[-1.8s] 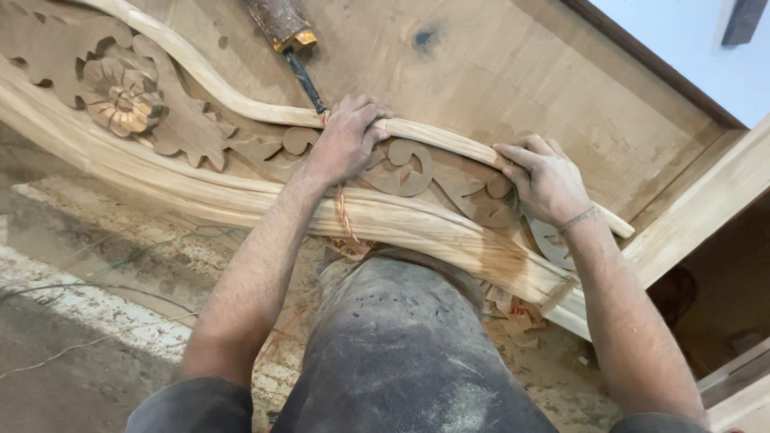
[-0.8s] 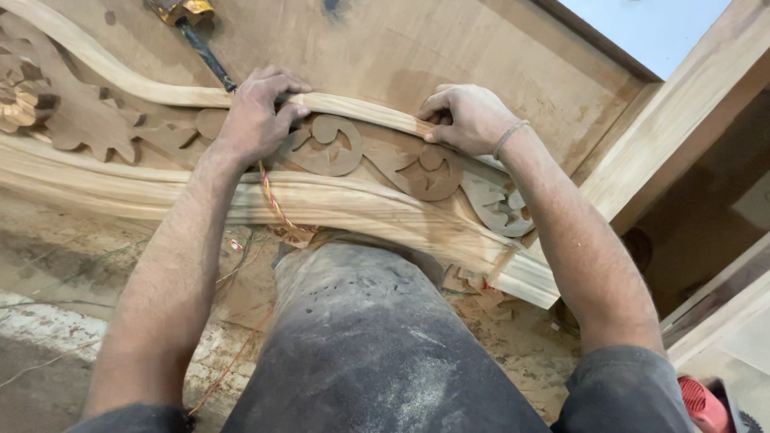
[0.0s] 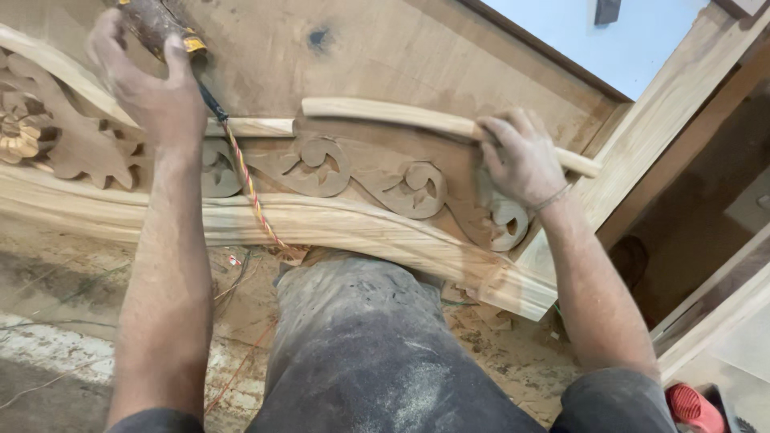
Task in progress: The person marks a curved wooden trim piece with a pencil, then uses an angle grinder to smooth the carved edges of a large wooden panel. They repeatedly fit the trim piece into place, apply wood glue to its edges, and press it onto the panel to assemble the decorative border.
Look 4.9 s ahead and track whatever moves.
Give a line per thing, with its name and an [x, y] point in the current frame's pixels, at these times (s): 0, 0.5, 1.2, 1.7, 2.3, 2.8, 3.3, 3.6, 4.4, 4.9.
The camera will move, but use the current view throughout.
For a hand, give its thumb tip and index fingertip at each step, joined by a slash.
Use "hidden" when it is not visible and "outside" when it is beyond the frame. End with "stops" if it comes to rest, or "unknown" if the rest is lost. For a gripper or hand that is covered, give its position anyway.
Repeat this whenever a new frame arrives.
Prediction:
curved wooden trim piece: [455, 124] [420, 36] stops
angle grinder: [156, 22] outside [446, 189] [550, 308] [636, 174] [519, 61] [488, 59] [485, 57] [488, 73] [516, 81]
twisted orange power cord: [254, 198] [254, 198] [254, 198] [254, 198] [468, 289] [587, 260] [568, 221] [562, 214] [573, 229] [581, 274]
left hand: [183, 53]/[127, 15] outside [423, 262]/[385, 205] [483, 355]/[445, 340] [440, 306]/[431, 303] [545, 291]/[538, 286] [553, 270]/[546, 261] [549, 270]/[542, 262] [544, 271]/[537, 266] [537, 287]/[530, 278]
right hand: [485, 145]/[483, 128] [460, 65]/[471, 35] [441, 200]/[407, 171] [558, 283]/[527, 247] [638, 165]/[601, 111] [516, 85]/[500, 75] [503, 85]/[477, 71] [498, 81]/[465, 66] [498, 96]/[475, 81] [515, 104]/[502, 91]

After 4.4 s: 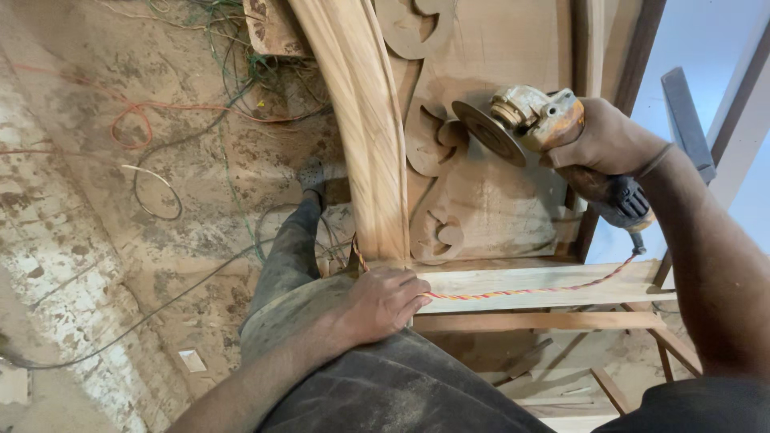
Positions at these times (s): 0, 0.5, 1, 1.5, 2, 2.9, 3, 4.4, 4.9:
angle grinder: [565, 144] [560, 172] [559, 151] [564, 124] [567, 118] [555, 150] [554, 158] [517, 189] [535, 188]
twisted orange power cord: [511, 292] [479, 322] [499, 302] [521, 281] [534, 270] [497, 301] [493, 309] [447, 335] [443, 332]
left hand: [427, 301]/[423, 294] [412, 306]/[412, 295] [417, 304]/[415, 296] [426, 307]/[428, 294] [428, 302]/[429, 290] [419, 304]/[419, 296] [417, 304]/[417, 296] [395, 297]/[396, 289] [391, 298]/[391, 290]
right hand: [546, 165]/[542, 139] [538, 185]/[538, 168] [534, 170]/[530, 137] [545, 155]/[539, 117] [551, 148]/[545, 110] [536, 169]/[532, 134] [534, 173]/[531, 144] [500, 190]/[505, 178] [513, 194]/[517, 179]

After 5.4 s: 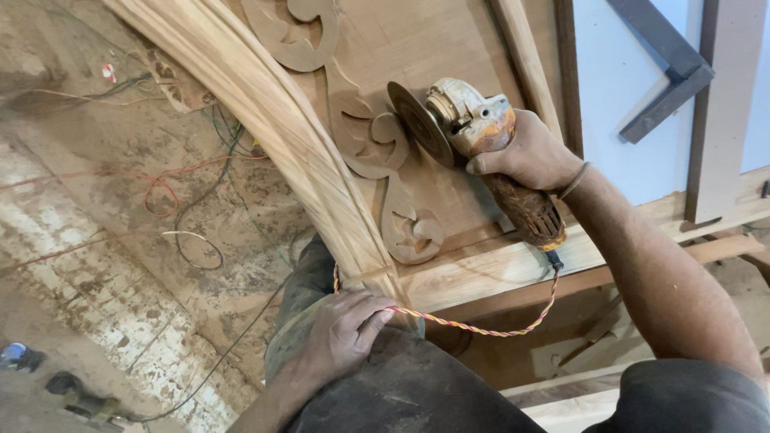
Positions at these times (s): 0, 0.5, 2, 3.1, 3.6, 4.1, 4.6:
angle grinder: [491, 147] [491, 159] [496, 163] [508, 121] [495, 129] [491, 126] [495, 139]
twisted orange power cord: [475, 330] [462, 346] [443, 358] [475, 331] [505, 309] [505, 304] [492, 329]
right hand: [474, 169]/[476, 141] [472, 179]/[472, 157] [476, 174]/[479, 159] [486, 145]/[485, 124] [480, 149]/[477, 125] [477, 146]/[475, 122] [478, 161]/[483, 141]

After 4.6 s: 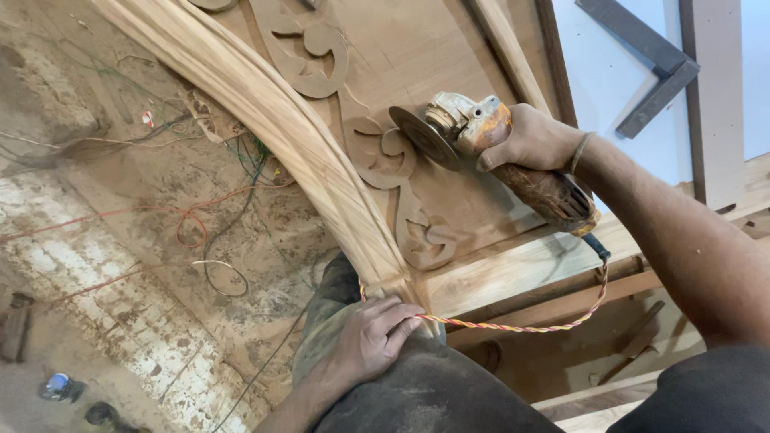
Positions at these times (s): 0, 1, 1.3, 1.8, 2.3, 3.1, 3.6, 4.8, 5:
angle grinder: [499, 147] [491, 173] [488, 180] [482, 182] [479, 183] [477, 198] [474, 191] [510, 129] [510, 131]
twisted orange power cord: [511, 328] [494, 336] [492, 330] [479, 313] [475, 305] [469, 307] [471, 303] [539, 298] [537, 293]
left hand: [417, 321]/[417, 313] [404, 336]/[408, 327] [396, 336]/[400, 326] [379, 339]/[383, 329] [367, 342]/[371, 331] [359, 344]/[362, 333] [357, 344]/[361, 331] [409, 338]/[413, 330] [404, 337]/[408, 328]
right hand: [485, 169]/[489, 150] [474, 186]/[480, 174] [470, 187]/[475, 173] [465, 183]/[469, 171] [464, 186]/[471, 175] [461, 198]/[465, 189] [462, 191]/[468, 182] [494, 151]/[493, 133] [493, 154]/[492, 136]

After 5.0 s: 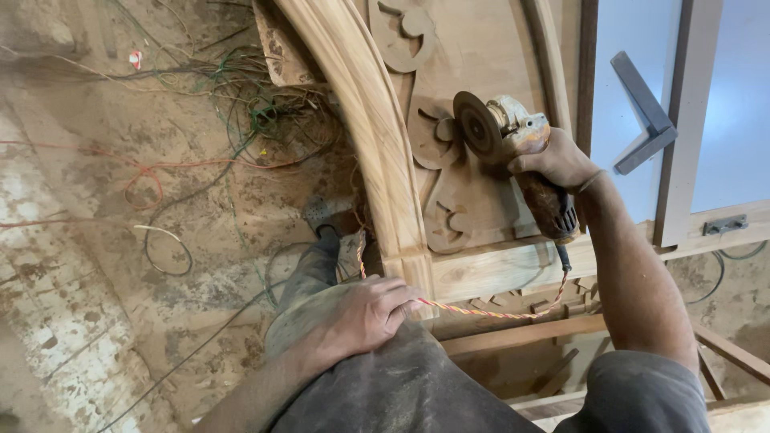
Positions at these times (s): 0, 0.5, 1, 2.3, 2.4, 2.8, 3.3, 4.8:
curved wooden trim piece: [547, 51] [547, 51] [547, 51] [547, 51] [547, 51] [547, 51] [547, 51] [465, 118]
angle grinder: [529, 152] [508, 186] [475, 226] outside outside outside outside outside
twisted orange power cord: [493, 314] [423, 349] [297, 271] outside stops
left hand: [417, 306]/[421, 299] [365, 307]/[368, 300] [269, 193]/[273, 188] outside outside outside outside [415, 21]/[430, 4]
right hand: [511, 166]/[511, 153] [500, 182]/[500, 174] [498, 211]/[500, 181] outside outside outside outside [443, 118]/[462, 105]

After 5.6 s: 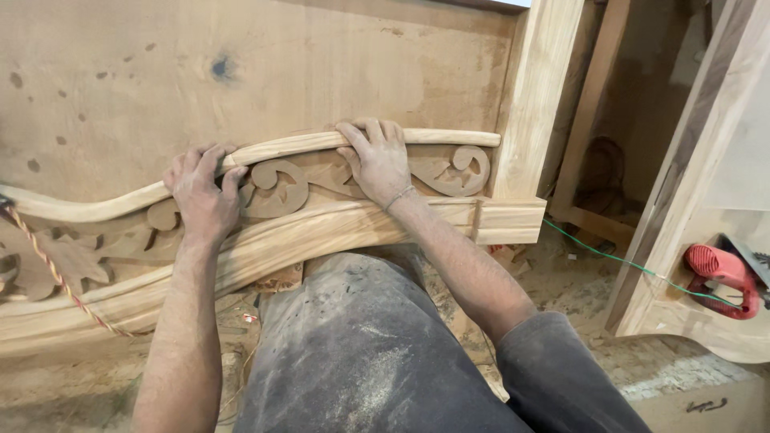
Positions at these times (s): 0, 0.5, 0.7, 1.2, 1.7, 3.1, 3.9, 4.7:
curved wooden trim piece: [359, 136] [362, 138] [364, 137] [367, 137] [368, 134] [378, 139] [382, 137] [354, 146]
left hand: [243, 170]/[231, 150] [240, 171]/[229, 153] [244, 172]/[231, 152] [251, 170]/[237, 151] [256, 163]/[242, 143] [269, 171]/[253, 148] [156, 173]/[134, 147] outside
right hand: [339, 150]/[338, 124] [338, 151]/[339, 127] [347, 153]/[347, 127] [443, 146]/[434, 128] [447, 142]/[437, 123] [452, 149]/[449, 132] [290, 145]/[277, 114] [270, 154]/[262, 131]

